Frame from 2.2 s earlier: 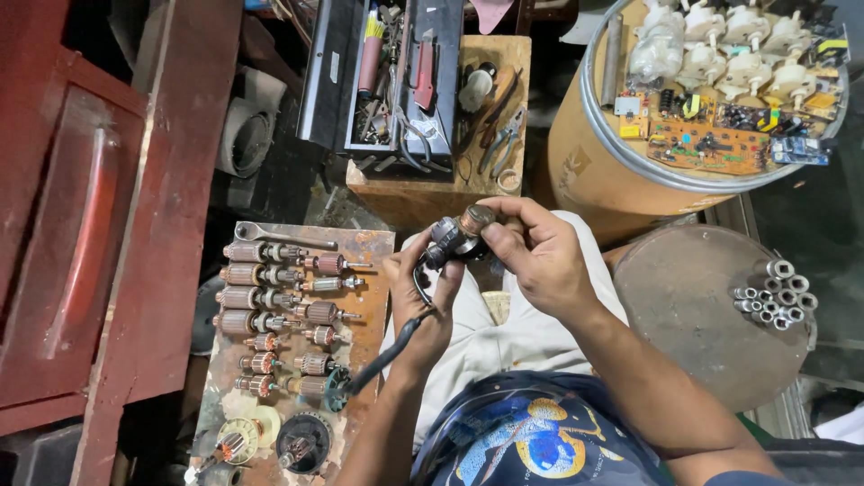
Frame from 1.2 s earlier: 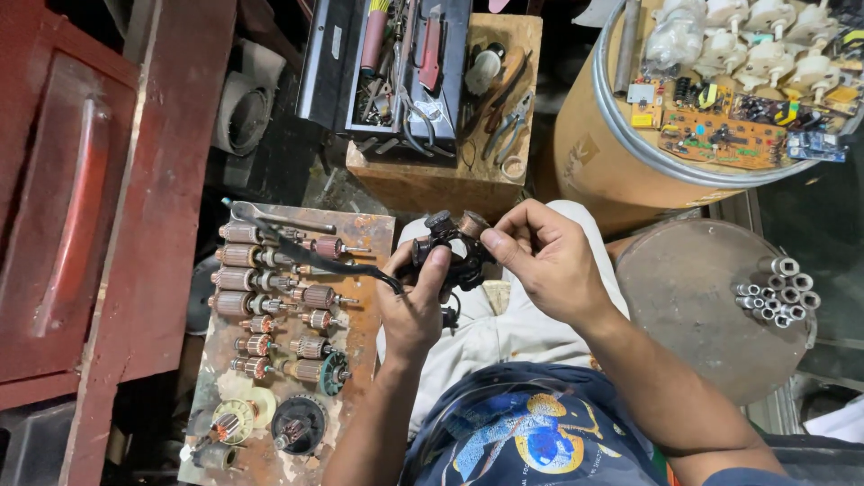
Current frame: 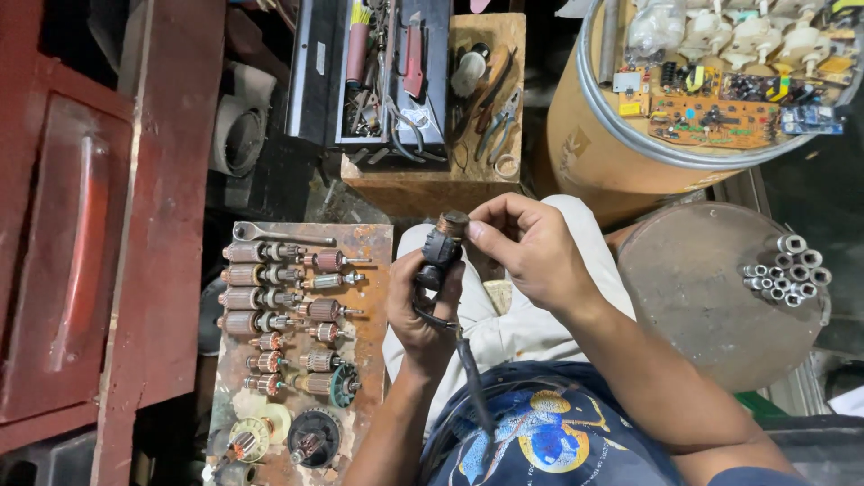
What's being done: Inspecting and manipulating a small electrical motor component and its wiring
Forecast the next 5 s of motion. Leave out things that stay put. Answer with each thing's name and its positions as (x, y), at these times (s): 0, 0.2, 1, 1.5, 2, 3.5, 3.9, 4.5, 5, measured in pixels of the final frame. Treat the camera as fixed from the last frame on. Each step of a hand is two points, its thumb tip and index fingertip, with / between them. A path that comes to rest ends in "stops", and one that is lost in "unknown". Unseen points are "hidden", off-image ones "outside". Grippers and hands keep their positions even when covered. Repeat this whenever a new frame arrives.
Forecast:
black stator with copper coils and cable: (441, 248) (443, 245) (443, 244) (426, 260) (413, 265) (409, 270) (428, 279) (398, 268) (412, 262)
left hand: (464, 268)/(436, 252) (467, 263)/(437, 248) (451, 268)/(426, 251) (401, 247)/(406, 252) (410, 244)/(410, 251) (385, 247)/(400, 248) (414, 261)/(420, 257) (369, 238)/(386, 250) (404, 241)/(404, 244)
right hand: (470, 232)/(467, 227) (467, 225)/(465, 218) (470, 223)/(470, 218) (483, 243)/(483, 241) (493, 233)/(489, 232) (444, 261)/(442, 252) (455, 228)/(451, 224) (476, 244)/(471, 247) (495, 242)/(492, 239)

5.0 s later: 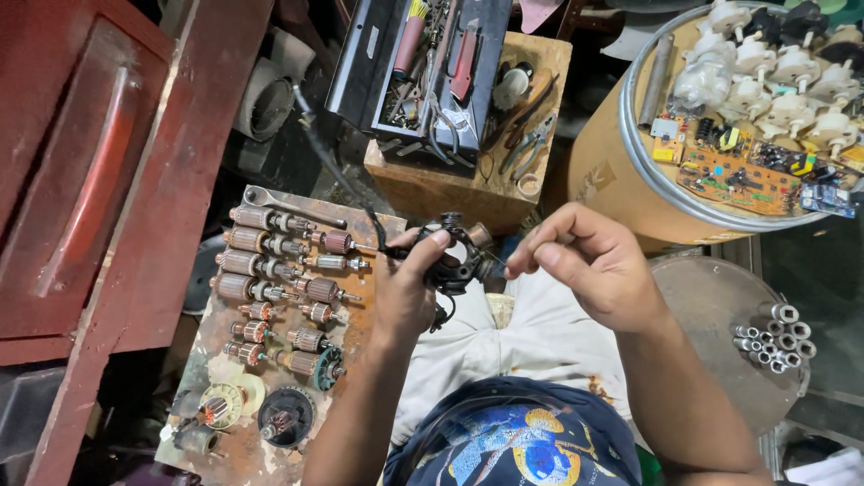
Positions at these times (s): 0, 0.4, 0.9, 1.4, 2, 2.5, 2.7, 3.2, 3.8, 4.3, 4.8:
black stator with copper coils and cable: (450, 255) (460, 270) (438, 252) (452, 259) (431, 244) (456, 253) (459, 250) (452, 254) (462, 264) (446, 261) (438, 252)
left hand: (446, 234)/(444, 237) (453, 247)/(452, 251) (418, 227)/(424, 235) (458, 242)/(454, 248) (425, 229)/(424, 234) (455, 241)/(448, 239) (465, 247)/(450, 239) (449, 240)/(447, 238) (457, 247)/(456, 248) (424, 241)/(433, 250) (424, 232)/(423, 235)
right hand: (546, 251)/(542, 247) (509, 218)/(500, 216) (530, 263)/(525, 261) (560, 225)/(552, 223) (563, 223)/(567, 215) (501, 245)/(493, 233) (494, 243)/(494, 237) (495, 243)/(490, 238) (510, 232)/(508, 232) (507, 254)/(506, 258) (544, 286)/(533, 290)

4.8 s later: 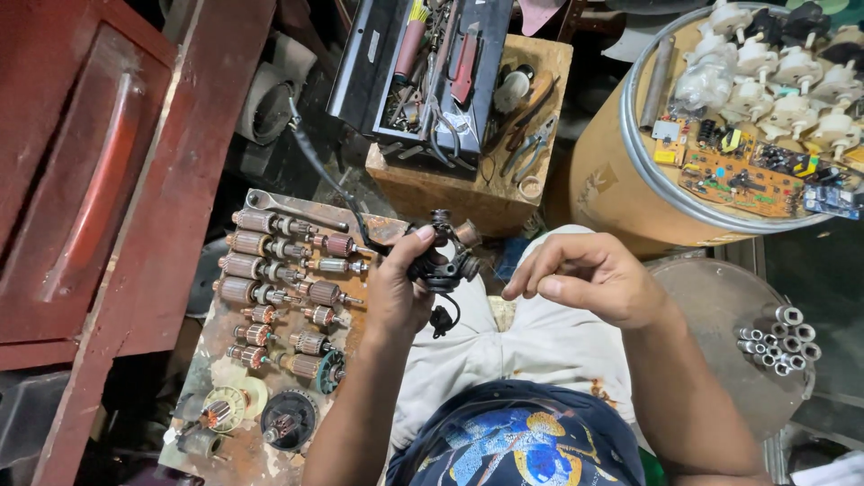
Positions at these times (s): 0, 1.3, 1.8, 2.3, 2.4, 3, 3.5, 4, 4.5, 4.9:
black stator with copper coils and cable: (439, 255) (444, 257) (461, 272) (461, 274) (463, 276) (461, 274) (441, 255) (448, 258) (463, 278) (435, 251)
left hand: (425, 235)/(424, 238) (433, 235)/(428, 238) (463, 251)/(455, 254) (461, 253)/(454, 256) (465, 256)/(460, 260) (461, 253)/(453, 254) (428, 235)/(424, 238) (448, 236)/(442, 242) (466, 255)/(457, 254) (425, 230)/(420, 235)
right hand: (544, 288)/(533, 292) (552, 285)/(541, 285) (549, 214)/(536, 215) (520, 208)/(510, 208) (541, 199)/(528, 200) (522, 206)/(511, 206) (524, 283)/(511, 288) (561, 257)/(548, 258) (521, 190)/(511, 189) (528, 285)/(517, 289)

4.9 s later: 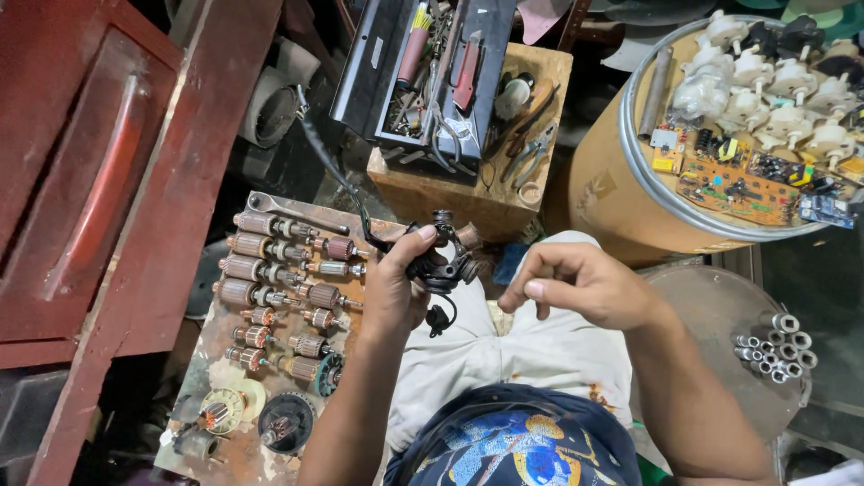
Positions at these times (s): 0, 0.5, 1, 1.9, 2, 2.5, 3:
black stator with copper coils and cable: (437, 255) (452, 265) (467, 283) (454, 266) (446, 260) stops
left hand: (428, 235)/(423, 239) (451, 248)/(443, 249) (468, 261)/(462, 266) (454, 246)/(447, 250) (438, 236)/(433, 238) (441, 249)/(433, 247) (436, 243)/(434, 242)
right hand: (529, 290)/(518, 293) (568, 267)/(558, 271) (542, 186)/(531, 187) (574, 229)/(558, 232) (553, 285)/(543, 286) (545, 255)/(539, 242) (536, 255)/(531, 242)

